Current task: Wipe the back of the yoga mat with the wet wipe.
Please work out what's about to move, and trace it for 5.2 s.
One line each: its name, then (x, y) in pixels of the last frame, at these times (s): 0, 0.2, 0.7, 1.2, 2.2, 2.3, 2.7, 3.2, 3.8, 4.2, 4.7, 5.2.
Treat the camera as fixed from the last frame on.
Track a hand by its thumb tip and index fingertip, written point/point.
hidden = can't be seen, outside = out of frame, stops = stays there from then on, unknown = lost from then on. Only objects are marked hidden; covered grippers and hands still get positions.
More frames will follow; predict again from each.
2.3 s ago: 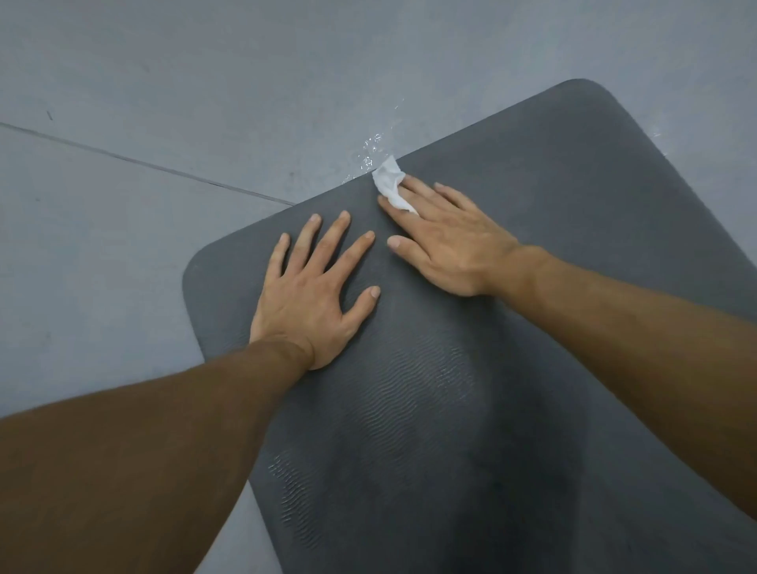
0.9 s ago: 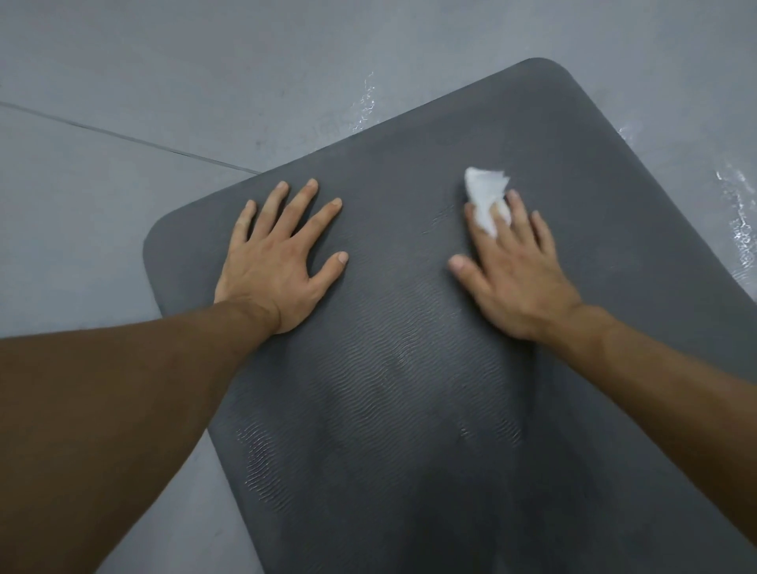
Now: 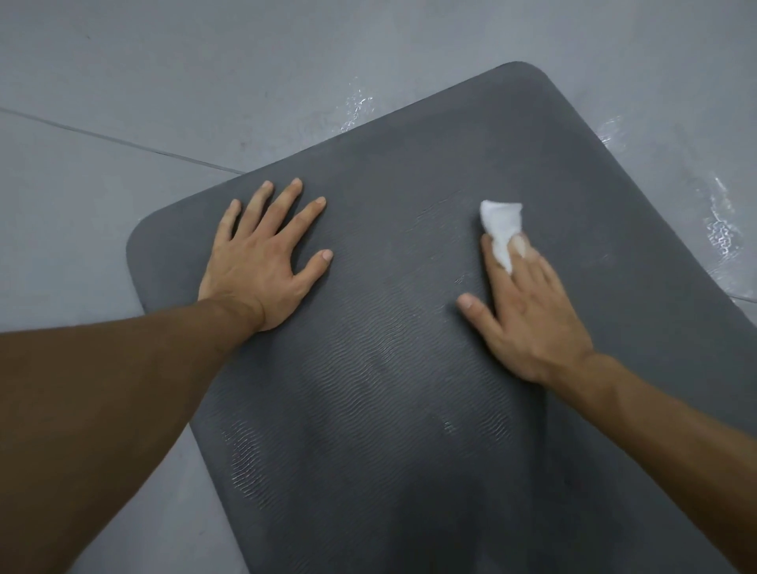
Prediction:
white wet wipe: (502, 228) (430, 298) (510, 218) (428, 292) (475, 160) (473, 161) (344, 288) (484, 188) (470, 221) (366, 295) (472, 238) (294, 435)
right hand: (464, 294)/(490, 239) (416, 387)/(423, 311) (463, 277)/(495, 230) (421, 371)/(431, 304) (453, 219)/(472, 172) (443, 215)/(469, 173) (350, 372)/(349, 303) (446, 239)/(478, 203) (450, 285)/(465, 232) (345, 379)/(362, 312) (442, 298)/(463, 246) (293, 551)/(303, 467)

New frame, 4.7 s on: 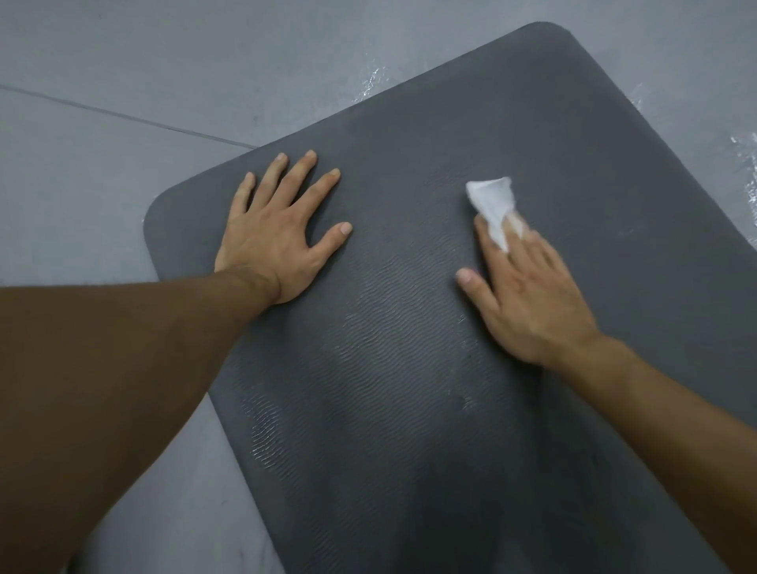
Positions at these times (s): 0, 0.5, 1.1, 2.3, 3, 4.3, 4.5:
white wet wipe: (493, 207) (312, 409) (472, 252) (431, 364) (366, 318) (371, 314) (371, 314)
right hand: (462, 270)/(482, 217) (313, 521)/(321, 441) (427, 331)/(457, 264) (442, 444)/(433, 373) (369, 417)/(370, 336) (443, 434)/(420, 372) (462, 406)/(459, 337)

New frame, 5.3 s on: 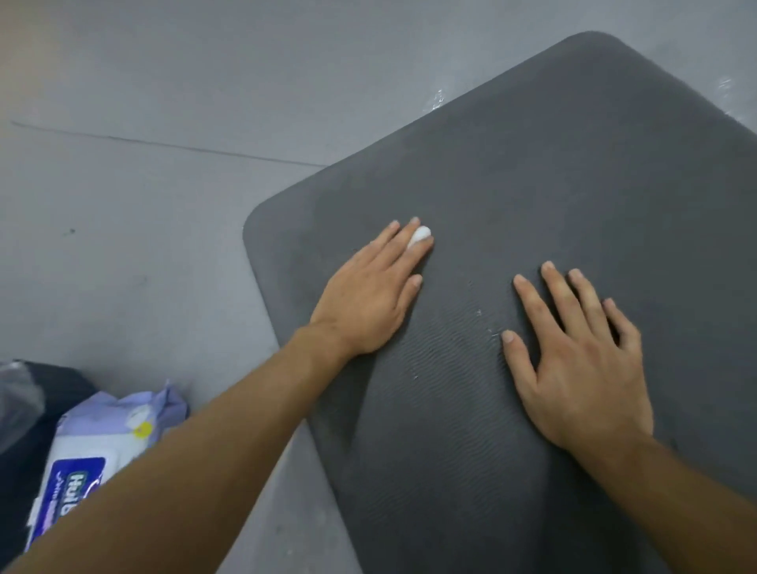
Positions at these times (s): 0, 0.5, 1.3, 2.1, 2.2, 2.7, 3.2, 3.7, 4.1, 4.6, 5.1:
white wet wipe: (414, 240) (401, 284) (403, 262) (448, 302) (477, 299) (577, 356) (668, 423) (514, 370) (624, 547) (379, 367) (457, 489)
left hand: (416, 274)/(421, 233) (440, 328)/(440, 271) (420, 307)/(410, 256) (470, 358)/(451, 296) (500, 353)/(476, 290) (576, 413)/(575, 347) (664, 488)/(672, 413) (510, 402)/(508, 343) outside/(641, 548) (377, 410)/(365, 359) outside/(468, 489)
right hand: (515, 330)/(531, 279) (515, 329)/(533, 276) (516, 330)/(533, 278) (634, 540)/(679, 460) (665, 571)/(720, 491) outside/(707, 498) (659, 569)/(708, 499) outside/(712, 501) outside/(715, 505) outside/(629, 548) outside/(625, 547)

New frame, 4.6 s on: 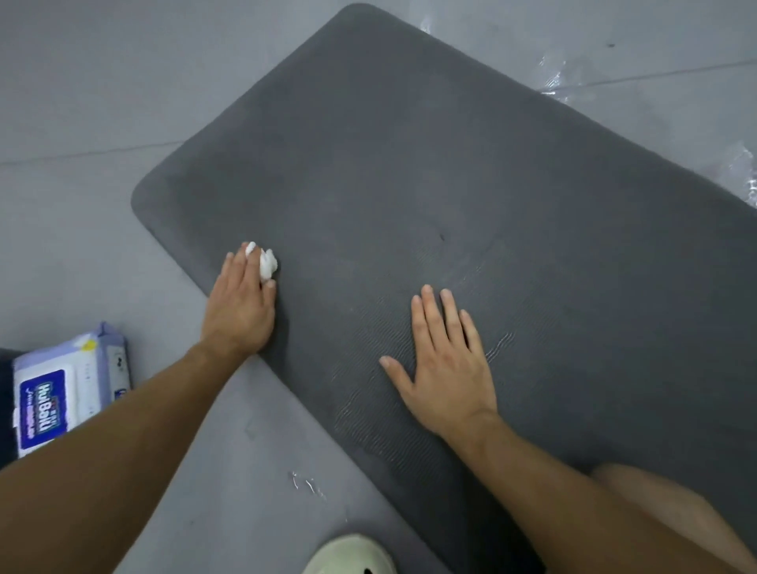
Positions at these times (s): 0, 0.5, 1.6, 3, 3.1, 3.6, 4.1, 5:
white wet wipe: (264, 260) (325, 305) (381, 397) (385, 253) (414, 276) (457, 300) (473, 262) (463, 239)
left hand: (267, 283)/(253, 260) (339, 350)/(335, 305) (382, 460)/(391, 399) (407, 300)/(393, 252) (434, 337)/(424, 281) (450, 356)/(462, 302) (476, 318)/(482, 266) (394, 187)/(385, 159)
right hand: (388, 353)/(424, 296) (390, 352)/(425, 298) (395, 347)/(424, 299) (510, 291)/(534, 255) (510, 289)/(533, 255) (521, 285)/(536, 252) (529, 285)/(537, 254) (436, 288)/(453, 244)

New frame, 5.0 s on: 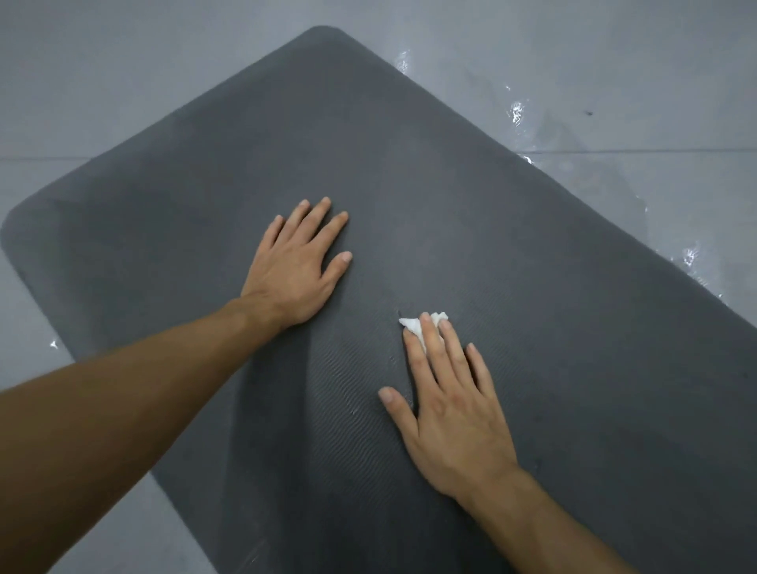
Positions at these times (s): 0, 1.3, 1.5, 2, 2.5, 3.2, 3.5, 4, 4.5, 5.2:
white wet wipe: (423, 325) (462, 133) (451, 161) (520, 185) (512, 235) (586, 224) (544, 292) (574, 261) (468, 433) (503, 358)
left hand: (346, 250)/(340, 212) (372, 192)/(366, 160) (375, 199)/(373, 165) (391, 218)/(400, 193) (434, 262)/(440, 226) stops
right hand: (388, 388)/(413, 327) (438, 164)/(460, 137) (427, 210)/(444, 166) (486, 218)/(510, 184) (488, 292)/(504, 235) (547, 249)/(582, 218) (516, 362)/(537, 298) (559, 280)/(579, 242) (456, 459)/(450, 376) (515, 388)/(487, 324)

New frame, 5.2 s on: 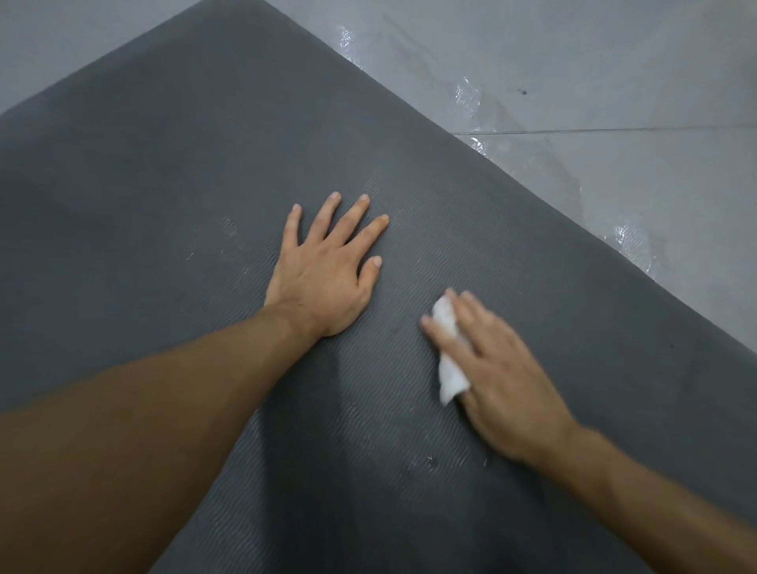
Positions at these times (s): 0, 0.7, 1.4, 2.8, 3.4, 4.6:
white wet wipe: (450, 352) (543, 285) (590, 289) (498, 388) (588, 472) outside
left hand: (374, 253)/(378, 211) (377, 254)/(379, 211) (389, 266)/(387, 220) (394, 339)/(404, 293) (396, 344)/(406, 295) (408, 528)/(438, 469)
right hand: (463, 381)/(432, 317) (534, 302)/(532, 257) (574, 306)/(578, 262) (487, 412)/(511, 357) (585, 504)/(616, 460) outside

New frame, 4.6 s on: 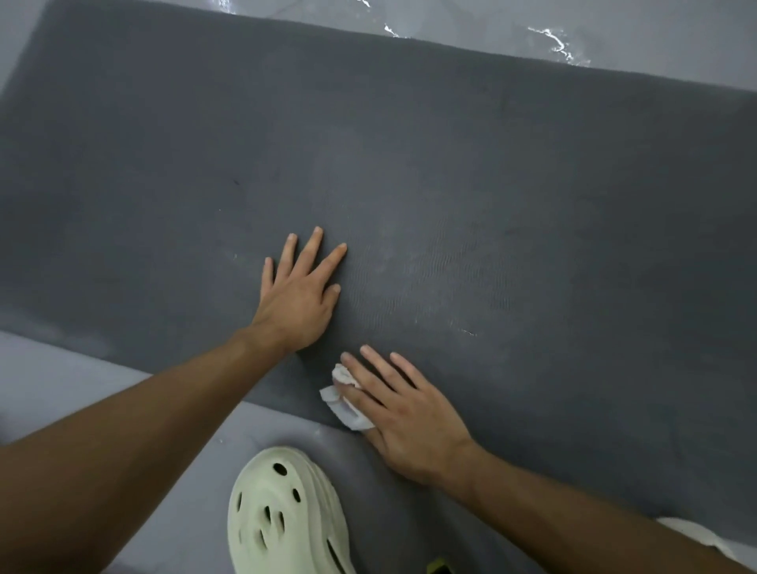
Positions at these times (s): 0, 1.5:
white wet wipe: (345, 399) (465, 345)
left hand: (333, 282)/(338, 241) (362, 311)/(372, 271)
right hand: (366, 419)/(346, 374) (479, 367)/(467, 322)

